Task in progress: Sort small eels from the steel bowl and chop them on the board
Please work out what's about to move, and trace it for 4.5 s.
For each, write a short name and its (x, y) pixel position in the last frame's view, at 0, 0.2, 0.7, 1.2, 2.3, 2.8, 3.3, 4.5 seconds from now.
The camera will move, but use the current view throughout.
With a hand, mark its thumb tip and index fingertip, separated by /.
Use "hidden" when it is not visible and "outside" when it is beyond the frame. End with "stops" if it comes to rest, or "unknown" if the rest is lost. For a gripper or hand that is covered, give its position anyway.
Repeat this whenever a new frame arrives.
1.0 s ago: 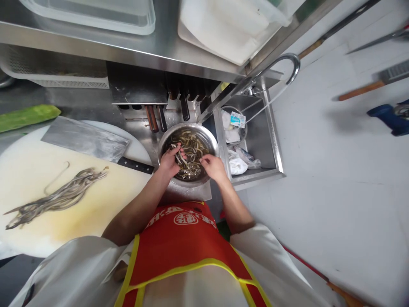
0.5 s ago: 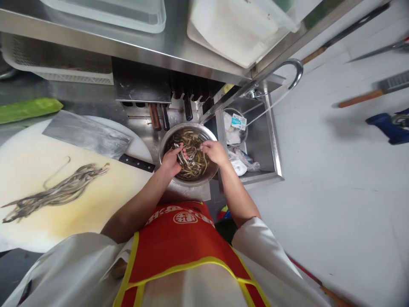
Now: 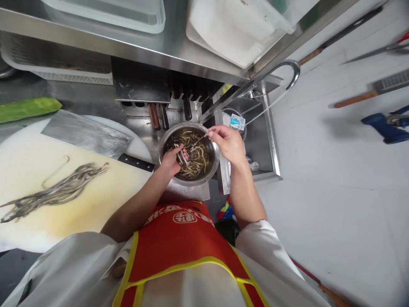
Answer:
right hand: (209, 133)/(208, 133) (214, 129)/(211, 128) (199, 174)/(193, 173) (197, 156)/(194, 154) (206, 132)/(204, 134) (196, 185)/(191, 180) (191, 146)/(192, 147) (194, 144)/(194, 144)

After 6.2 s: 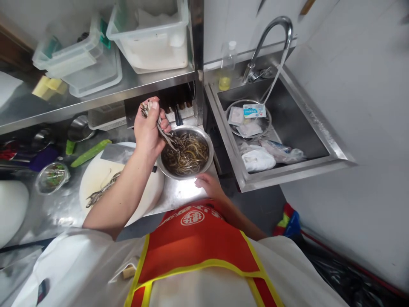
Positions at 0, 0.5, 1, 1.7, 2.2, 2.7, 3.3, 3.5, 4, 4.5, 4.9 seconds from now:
steel cleaver with black handle: (120, 154) (120, 154) (120, 154) (120, 154) (120, 154) (120, 154) (119, 160) (114, 164) (82, 196) (82, 209) (84, 190)
handful of small eels: (160, 126) (170, 127) (164, 137) (93, 194) (111, 186) hidden hidden hidden hidden hidden hidden
pile of aligned small eels: (102, 191) (102, 191) (102, 191) (102, 191) (108, 186) (109, 185) (105, 189) (105, 188) (97, 190) stops
left hand: (156, 96)/(156, 100) (173, 99)/(169, 102) (155, 111)/(154, 113) (100, 167)/(98, 165) (119, 182)/(124, 167) (113, 190)/(117, 176) (104, 199)/(105, 186) (106, 198)/(107, 187) (101, 197)/(103, 189) (107, 193)/(111, 192) (104, 196)/(108, 193)
right hand: (196, 181)/(195, 179) (178, 158)/(184, 133) (169, 153)/(170, 150) (84, 213)/(91, 209) unknown

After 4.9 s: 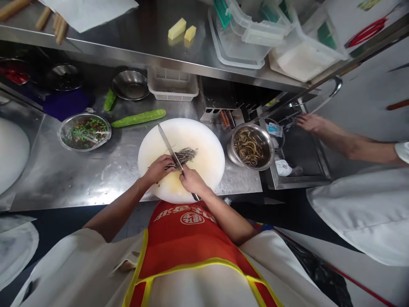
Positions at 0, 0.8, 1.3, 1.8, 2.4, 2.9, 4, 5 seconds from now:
steel cleaver with black handle: (174, 156) (211, 182) (218, 184) (210, 183) (308, 45) (262, 156) (232, 172) (226, 173)
clear plastic box with green clips: (249, 30) (249, 30) (249, 30) (249, 30) (249, 30) hidden (233, 40) hidden
pile of aligned small eels: (178, 159) (171, 167) (189, 158) (163, 168) stops
portion of chopped eel pieces: hidden (185, 160) (194, 156) (191, 152) outside (259, 6) (257, 27) hidden
left hand: (174, 167)/(175, 165) (212, 57)/(209, 63) (193, 162)/(193, 148) (193, 156)/(190, 143) outside unknown
right hand: (182, 176)/(180, 172) (214, 203)/(212, 201) (219, 202)/(219, 201) (214, 197)/(213, 193) (309, 86)/(306, 86) (270, 184)/(264, 182) (236, 191)/(233, 186) (231, 191)/(230, 190)

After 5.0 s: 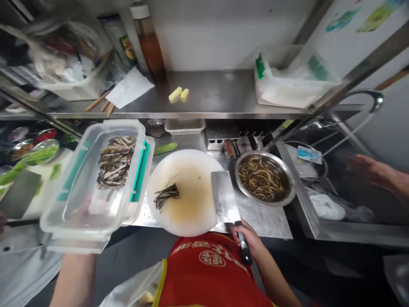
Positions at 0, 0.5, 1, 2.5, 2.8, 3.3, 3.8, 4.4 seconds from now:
steel cleaver with black handle: (227, 205) (219, 203) (206, 202) (145, 217) (147, 220) (198, 200) (214, 209) (181, 214)
pile of aligned small eels: (166, 195) (166, 195) (166, 195) (138, 197) (132, 196) stops
right hand: (234, 227)/(236, 226) (225, 220)/(228, 227) (215, 220)/(220, 223) (156, 226)/(157, 221) (165, 233)/(168, 228) (206, 221)/(211, 221) (217, 229)/(223, 231) (195, 234)/(197, 231)

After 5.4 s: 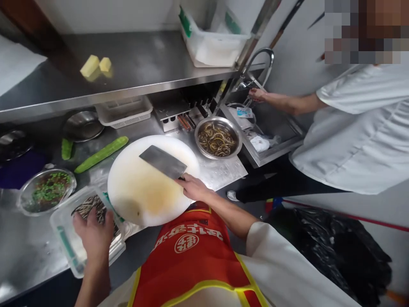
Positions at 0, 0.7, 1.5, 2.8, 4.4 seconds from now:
steel cleaver with black handle: (166, 164) (164, 155) stops
clear plastic box with green clips: (86, 230) (133, 194) stops
left hand: (113, 208)/(103, 201) (187, 155)/(183, 155) (208, 136)/(206, 138) (225, 129)/(227, 132) (217, 130)/(223, 129)
right hand: (184, 189)/(172, 181) (192, 173)/(188, 171) (233, 161)/(229, 163) (226, 141)/(225, 145) (228, 123)/(224, 124)

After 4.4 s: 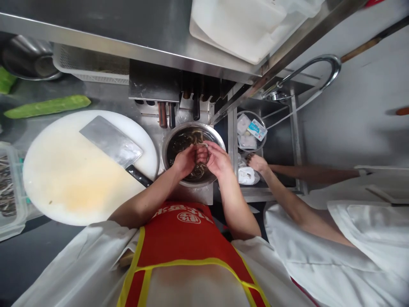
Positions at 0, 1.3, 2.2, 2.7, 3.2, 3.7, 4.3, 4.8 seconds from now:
a few small eels: (199, 152) (199, 160) (177, 151) (182, 158) (197, 161) (198, 157) (177, 157) (179, 156)
right hand: (207, 146)/(204, 142) (206, 162)/(202, 152) (194, 152)/(190, 147) (200, 132)/(199, 138) (220, 131)/(217, 136) (223, 164)/(218, 166) (187, 144)/(184, 140) (187, 137)/(189, 143)

